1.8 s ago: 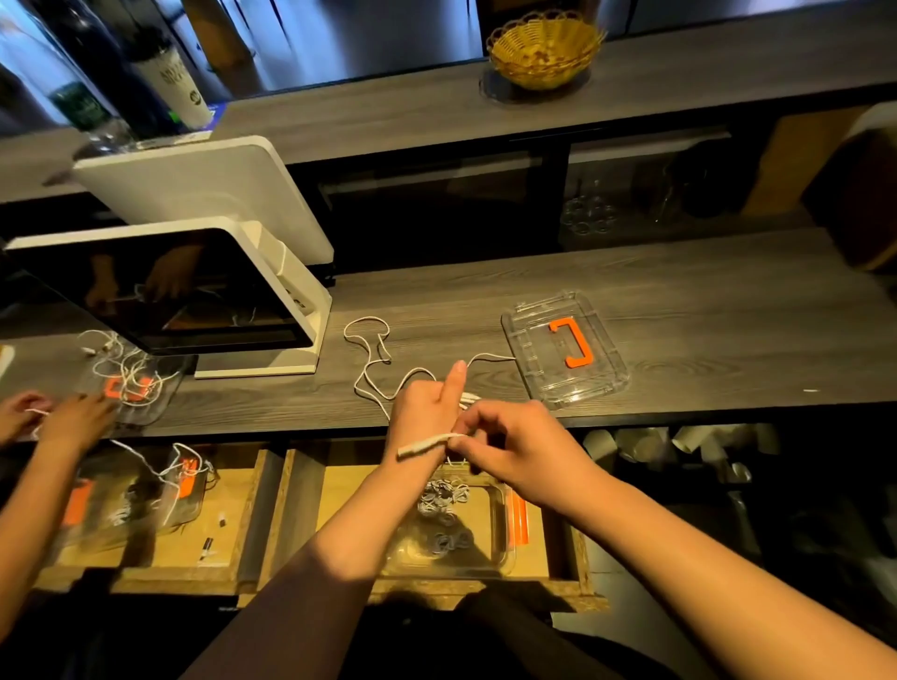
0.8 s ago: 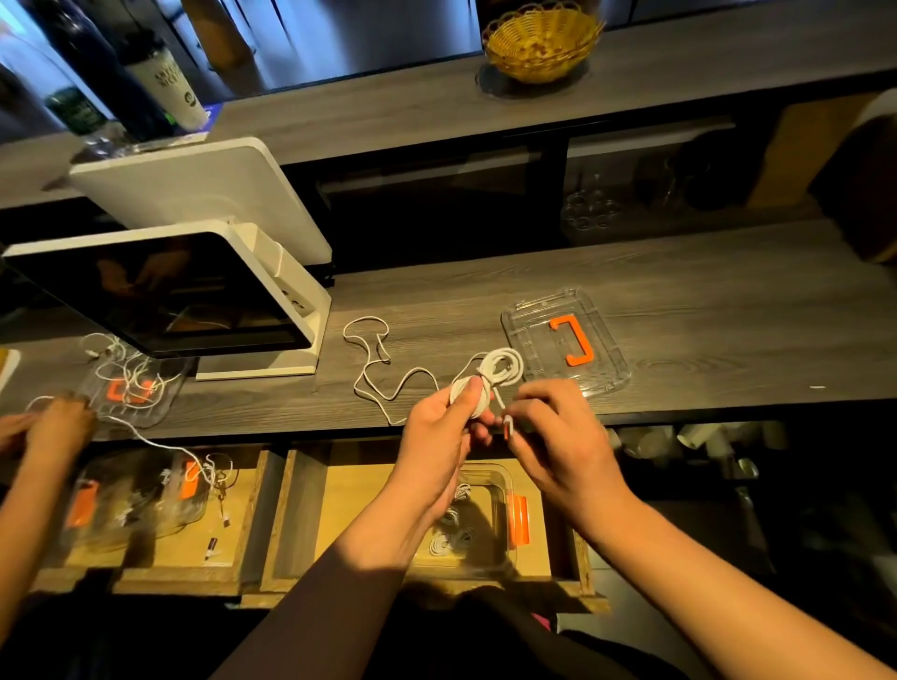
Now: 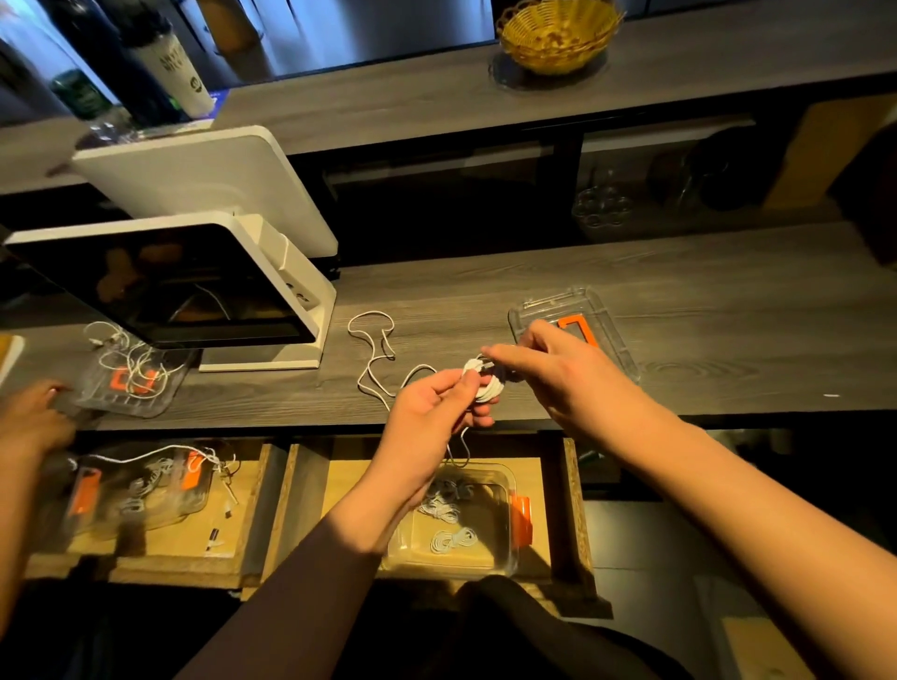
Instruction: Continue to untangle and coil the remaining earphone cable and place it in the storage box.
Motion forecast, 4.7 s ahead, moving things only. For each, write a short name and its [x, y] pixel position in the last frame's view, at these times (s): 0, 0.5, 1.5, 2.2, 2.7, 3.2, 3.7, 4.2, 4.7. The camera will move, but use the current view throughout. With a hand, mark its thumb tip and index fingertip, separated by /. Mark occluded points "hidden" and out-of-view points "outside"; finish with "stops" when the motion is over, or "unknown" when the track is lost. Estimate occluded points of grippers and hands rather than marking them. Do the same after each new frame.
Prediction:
white coiled cable: [482, 380] [485, 395] [530, 410] [479, 420] [455, 481] [434, 478] hidden hidden hidden
white earphone cable: [383, 365] [383, 365] [383, 365] [383, 365] [383, 365] [386, 366] [381, 351] [419, 334] [450, 355]
left hand: [474, 377]/[495, 378] [487, 393]/[493, 382] [520, 405]/[527, 418] [463, 406]/[473, 426] [440, 474]/[437, 473] [421, 460]/[419, 460] [431, 401]/[434, 381] [409, 347]/[402, 360] [469, 372]/[486, 361]
right hand: [514, 370]/[486, 346] [511, 407]/[504, 395] [515, 431]/[520, 417] [485, 411]/[488, 433] [457, 488]/[463, 477] [463, 421]/[472, 421] [438, 379]/[430, 384] [483, 339]/[476, 344] [499, 368]/[495, 384]

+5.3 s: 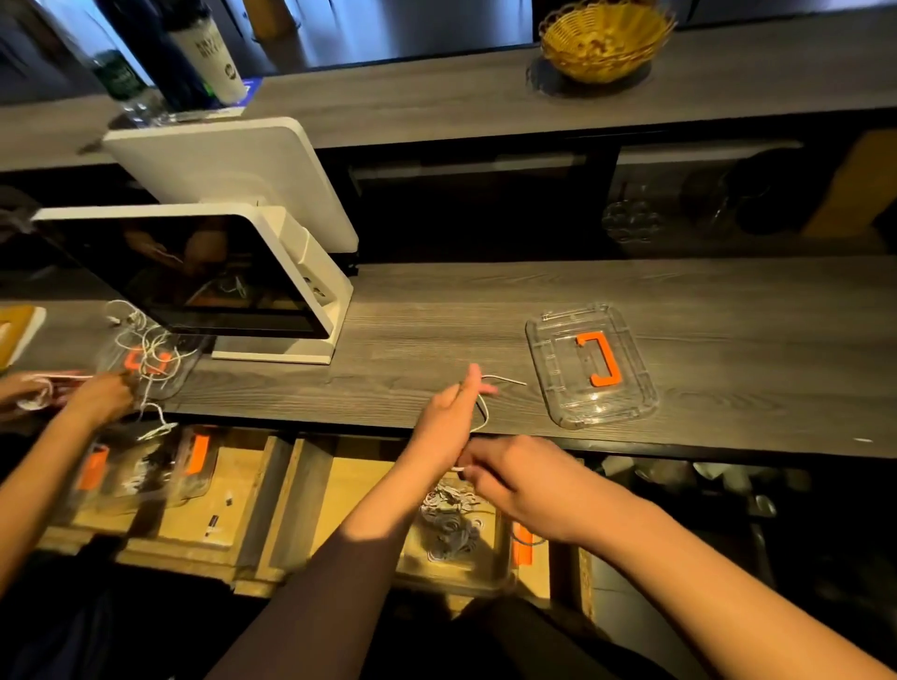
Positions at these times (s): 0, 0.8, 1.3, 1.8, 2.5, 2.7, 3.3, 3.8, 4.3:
white earphone cable: [476, 414] [446, 419] [466, 427] [434, 434] [421, 412] [422, 432] [422, 430] [449, 480] [438, 427]
left hand: [478, 361]/[501, 394] [419, 365]/[452, 360] [489, 425]/[515, 446] [430, 379]/[460, 375] [387, 367]/[426, 354] [417, 370]/[449, 371] [408, 387]/[445, 388] [466, 408]/[488, 484] [429, 390]/[463, 386]
right hand: [461, 469]/[465, 474] [455, 494]/[470, 500] [481, 408]/[507, 414] [437, 504]/[457, 519] [462, 472]/[469, 486] [439, 497]/[450, 503] [474, 464]/[476, 480] [456, 450]/[468, 445] [485, 432]/[490, 457]

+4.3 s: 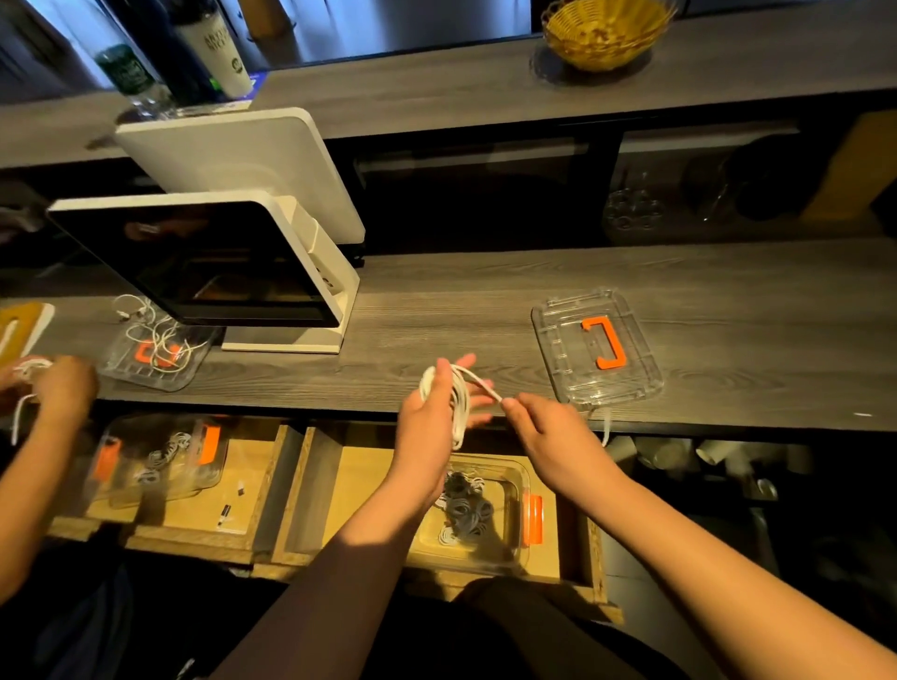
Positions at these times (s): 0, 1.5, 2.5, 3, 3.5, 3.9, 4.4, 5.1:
white earphone cable: [454, 401] [499, 405] [489, 394] [534, 415] [504, 406] [489, 402] [513, 400] [505, 391]
left hand: [446, 364]/[477, 361] [492, 363]/[514, 359] [460, 340]/[464, 408] [517, 362]/[515, 432] [484, 367]/[460, 425] [503, 373]/[490, 423] [511, 376]/[531, 387] [509, 380]/[517, 381]
right hand: [500, 404]/[505, 429] [490, 418]/[490, 423] [480, 457]/[497, 484] [533, 395]/[523, 400] [501, 434]/[491, 439] [499, 419]/[498, 416] [548, 390]/[524, 351] [536, 392]/[529, 372]

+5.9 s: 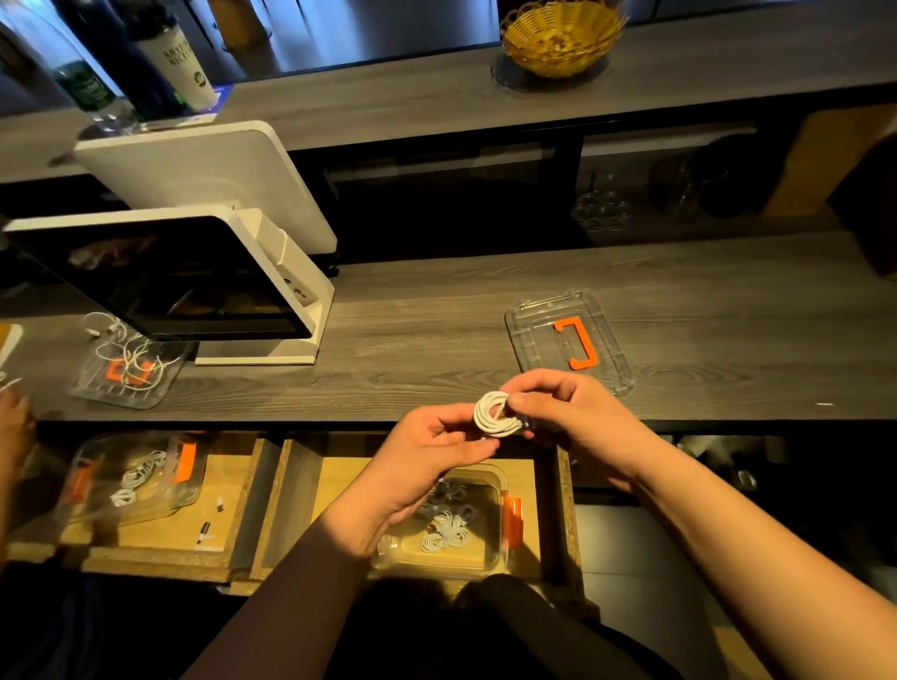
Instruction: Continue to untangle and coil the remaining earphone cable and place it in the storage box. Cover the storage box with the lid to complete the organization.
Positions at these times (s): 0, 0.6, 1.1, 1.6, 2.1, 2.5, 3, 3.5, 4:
white earphone cable: [496, 414] [459, 432] [438, 482] [461, 481] hidden hidden hidden hidden hidden
clear plastic lid with orange handle: [569, 348] [569, 348] [569, 348] [569, 348] [560, 358] [513, 416] [451, 493] [437, 516] [440, 516]
left hand: [495, 450]/[504, 413] [422, 427]/[431, 414] [423, 476]/[426, 471] [455, 427]/[467, 419] [533, 388]/[517, 380] [459, 375]/[457, 369] [394, 476]/[399, 471] [385, 511]/[379, 498] [390, 517]/[387, 511]
right hand: [509, 405]/[497, 398] [468, 415]/[466, 428] [449, 483]/[447, 473] [535, 400]/[546, 402] [608, 380]/[621, 380] [584, 396]/[582, 380] [516, 481]/[516, 487] [492, 517]/[505, 505] [497, 514]/[522, 500]

